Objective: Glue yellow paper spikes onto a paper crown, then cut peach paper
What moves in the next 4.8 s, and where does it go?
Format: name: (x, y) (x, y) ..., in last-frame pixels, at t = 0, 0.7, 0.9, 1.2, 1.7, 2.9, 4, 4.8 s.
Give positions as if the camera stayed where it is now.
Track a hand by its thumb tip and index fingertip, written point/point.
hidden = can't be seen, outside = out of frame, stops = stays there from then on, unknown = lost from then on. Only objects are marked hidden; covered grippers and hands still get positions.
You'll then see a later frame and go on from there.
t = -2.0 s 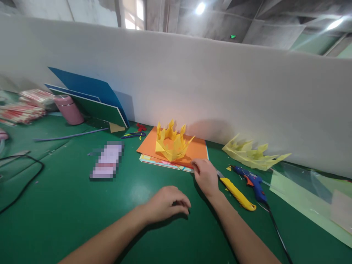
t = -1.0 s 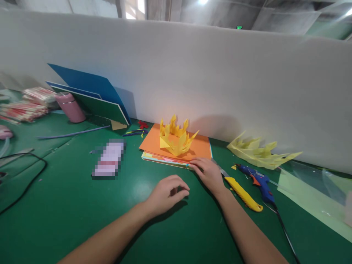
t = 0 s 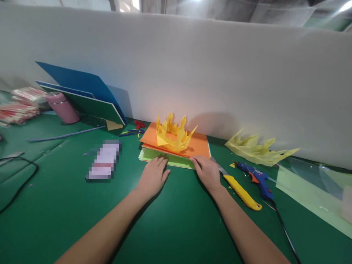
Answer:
left hand: (169, 170)/(169, 161) (168, 174)/(173, 172) (172, 176)/(176, 178) (173, 177)/(177, 178) (176, 174)/(178, 177) (158, 155)/(151, 153) (162, 150)/(161, 148) (167, 158)/(168, 162)

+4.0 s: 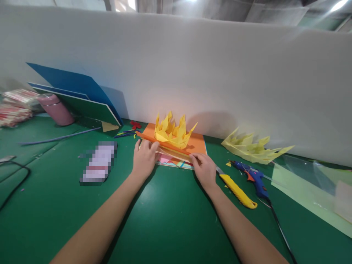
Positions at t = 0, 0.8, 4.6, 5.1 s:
peach paper sheet (folded one): (172, 153) (168, 157) (161, 229) (162, 225)
left hand: (158, 151)/(157, 149) (162, 159)/(163, 163) unknown
right hand: (192, 155)/(189, 158) (187, 158)/(184, 161) (184, 194)/(178, 189) (178, 195)/(179, 182)

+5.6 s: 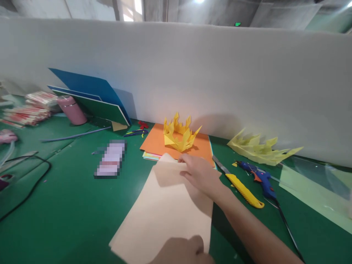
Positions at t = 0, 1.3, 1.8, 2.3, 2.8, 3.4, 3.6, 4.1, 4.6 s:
peach paper sheet (folded one): (168, 209) (172, 202) (171, 200) (170, 194) (177, 201) (183, 206) (179, 205) (172, 181) (176, 188)
peach paper sheet (flat one): (169, 213) (173, 206) (176, 209) stops
left hand: outside/(208, 261) (163, 166)/(159, 152) (158, 158)/(158, 153) (151, 154)/(153, 156) (145, 156)/(146, 151) (154, 161)/(155, 160) (148, 158)/(149, 156) (152, 159)/(154, 164) (158, 176)/(150, 180)
right hand: (183, 172)/(177, 164) (186, 214)/(177, 188) (189, 189)/(182, 184) (202, 177)/(194, 167) (199, 185)/(194, 182) (197, 185)/(192, 175) (194, 196)/(192, 191) (197, 183)/(196, 187) (201, 176)/(198, 170)

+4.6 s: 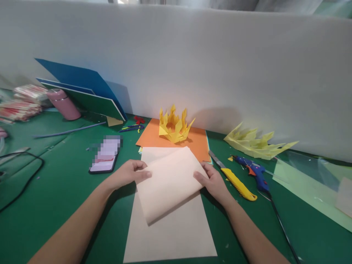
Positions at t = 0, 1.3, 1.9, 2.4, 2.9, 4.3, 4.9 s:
peach paper sheet (folded one): (171, 183) (185, 175) (181, 189) (180, 188) (180, 187) (172, 190) (171, 189)
left hand: (152, 171)/(145, 175) (172, 175)/(164, 170) (165, 167)/(160, 172) (163, 166)/(155, 175) (161, 165)/(157, 167) (153, 164)/(156, 165) (153, 165)/(156, 164)
right hand: (196, 171)/(194, 165) (194, 172)/(190, 168) (190, 182)/(184, 176) (190, 176)/(184, 173) (190, 175)/(184, 173) (185, 179)/(185, 163) (169, 214)/(156, 206)

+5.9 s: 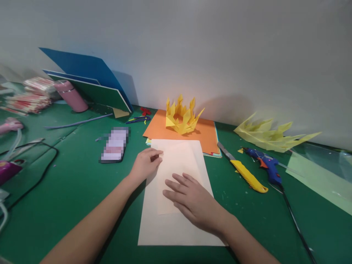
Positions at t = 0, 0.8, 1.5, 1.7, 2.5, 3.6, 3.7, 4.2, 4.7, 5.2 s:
left hand: (160, 158)/(164, 154) (163, 165)/(164, 164) (163, 185)/(162, 186) (163, 184)/(162, 187) (163, 186)/(163, 190) (158, 185)/(161, 192) (155, 184)/(160, 189) (158, 190)/(164, 172) (159, 211)/(166, 167) (157, 210)/(164, 166)

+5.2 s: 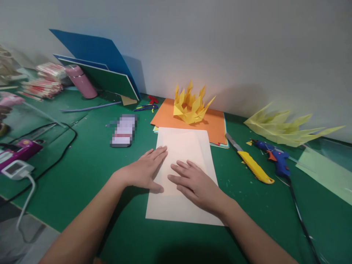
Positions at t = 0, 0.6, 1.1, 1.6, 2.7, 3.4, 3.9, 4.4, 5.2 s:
peach paper sheet (folded one): (183, 162) (181, 161) (183, 166) (183, 167) (182, 165) (180, 161) (170, 156) stops
peach paper sheet (flat one): (185, 174) (185, 174) (185, 174) (185, 174) (185, 174) (184, 174) (178, 170) stops
yellow utility knife: (251, 163) (251, 163) (251, 163) (251, 163) (251, 163) (251, 163) (248, 159) (228, 170) (224, 172)
left hand: (162, 190)/(169, 152) (170, 189)/(170, 156) (169, 189)/(170, 155) (167, 187)/(171, 155) (184, 181)/(193, 173) (192, 190)/(189, 174) (186, 181)/(180, 160) (181, 174)/(178, 168) (175, 175)/(175, 180)
right hand: (178, 185)/(168, 179) (175, 183)/(168, 171) (190, 153)/(189, 142) (196, 146)/(192, 136) (198, 144)/(191, 136) (199, 167)/(192, 148) (234, 153)/(236, 140) (228, 170)/(219, 162) (224, 174)/(211, 170)

